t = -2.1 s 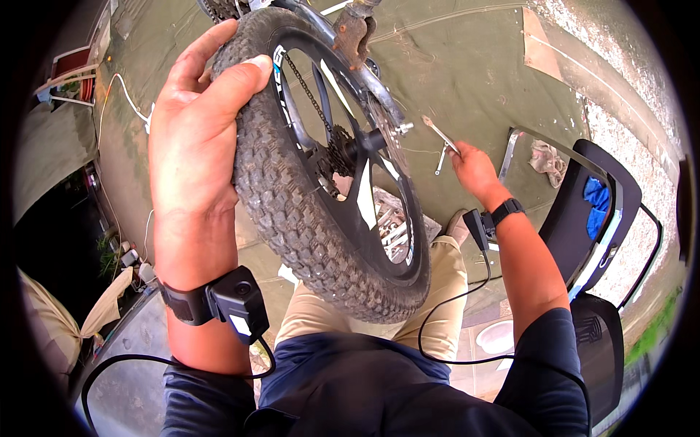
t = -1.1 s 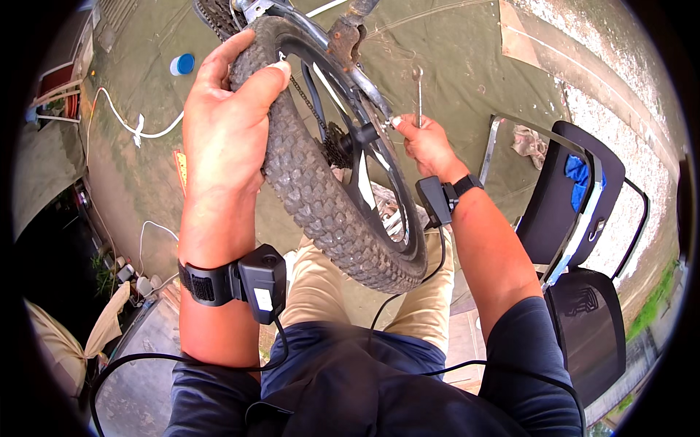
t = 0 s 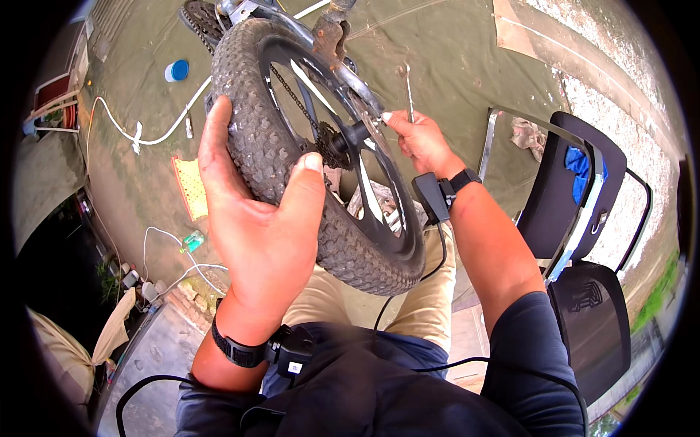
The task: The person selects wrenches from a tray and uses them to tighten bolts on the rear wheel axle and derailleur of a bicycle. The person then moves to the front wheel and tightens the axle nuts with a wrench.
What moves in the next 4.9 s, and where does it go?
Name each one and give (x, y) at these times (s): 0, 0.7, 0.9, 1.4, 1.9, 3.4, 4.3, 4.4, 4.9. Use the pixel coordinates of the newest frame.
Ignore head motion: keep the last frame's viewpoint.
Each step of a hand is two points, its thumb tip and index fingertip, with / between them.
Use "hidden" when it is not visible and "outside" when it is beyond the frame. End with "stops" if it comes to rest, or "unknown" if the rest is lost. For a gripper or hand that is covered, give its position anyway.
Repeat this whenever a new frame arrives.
silver open-end wrench: (409, 94) (404, 91) (401, 86) (399, 92) (397, 91) (401, 86) (430, 187) (426, 206) (412, 199)
bicycle rear wheel with knobby tire: (323, 155) (326, 157) (320, 158) (325, 155) (324, 154) (325, 154) (335, 143) (331, 140) (328, 134)
left hand: (311, 157)/(238, 104) (267, 228)/(250, 187) (309, 252)/(320, 240) (330, 255)/(341, 246) (334, 251)/(340, 242) (330, 255)/(335, 237) (285, 171)/(297, 166) (292, 167)/(303, 162) (324, 168)/(317, 154)
right hand: (385, 118)/(389, 121) (380, 111)/(387, 119) (379, 111)/(387, 117) (384, 110)/(394, 120) (384, 112)/(387, 119) (392, 99)/(391, 112) (409, 256)/(410, 213) (396, 283)/(409, 226) (368, 284)/(392, 240)

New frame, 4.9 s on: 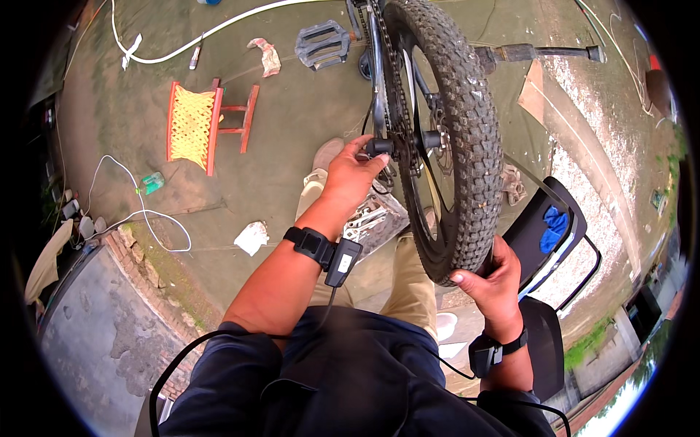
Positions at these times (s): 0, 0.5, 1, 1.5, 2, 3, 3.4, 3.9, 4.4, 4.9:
silver open-end wrench: (502, 217) (501, 210) (499, 201) (515, 181) hidden hidden hidden hidden hidden hidden
bicycle rear wheel with knobby tire: (443, 140) (446, 140) (443, 143) (445, 141) (438, 135) (485, 135) stops
left hand: (386, 158)/(374, 140) (385, 157)/(375, 140) (383, 157)/(373, 140) (388, 155)/(379, 141) (359, 160)/(367, 159) (405, 159)/(403, 144) (399, 162)/(398, 151) stops
right hand: (450, 275)/(465, 242) (456, 267)/(470, 242) (452, 260)/(467, 232) (466, 248)/(476, 213) (501, 241)/(507, 201) (560, 285)/(549, 262) (555, 289)/(547, 251) (554, 287)/(545, 256) (561, 283)/(551, 256) (562, 283)/(550, 256)

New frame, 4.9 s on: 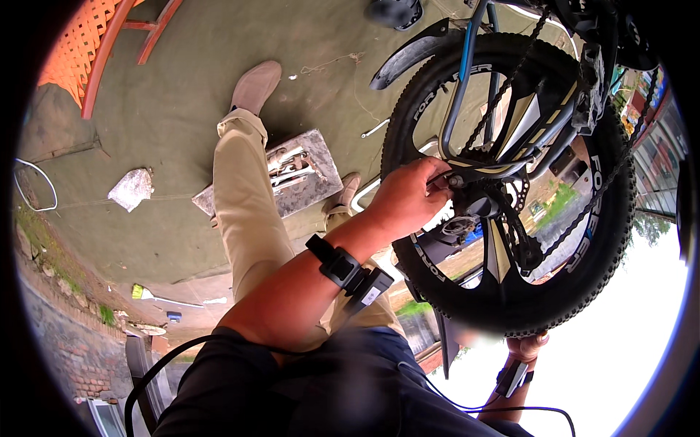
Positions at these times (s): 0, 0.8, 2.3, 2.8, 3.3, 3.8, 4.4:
bicycle rear wheel with knobby tire: (509, 184) (515, 195) (557, 225) (540, 207) (539, 208) (541, 206) (525, 199)
left hand: (449, 194)/(444, 180) (433, 178)/(432, 166) (430, 172)/(432, 166) (430, 183)/(428, 168) (420, 182)/(421, 168) (426, 182)/(430, 175) (425, 191)/(430, 182)
right hand: (544, 335)/(531, 309) (528, 331)/(526, 283) (560, 329)/(552, 285) (562, 327)/(554, 283) (562, 324)/(555, 279) (572, 323)/(560, 282) (548, 332)/(542, 290)

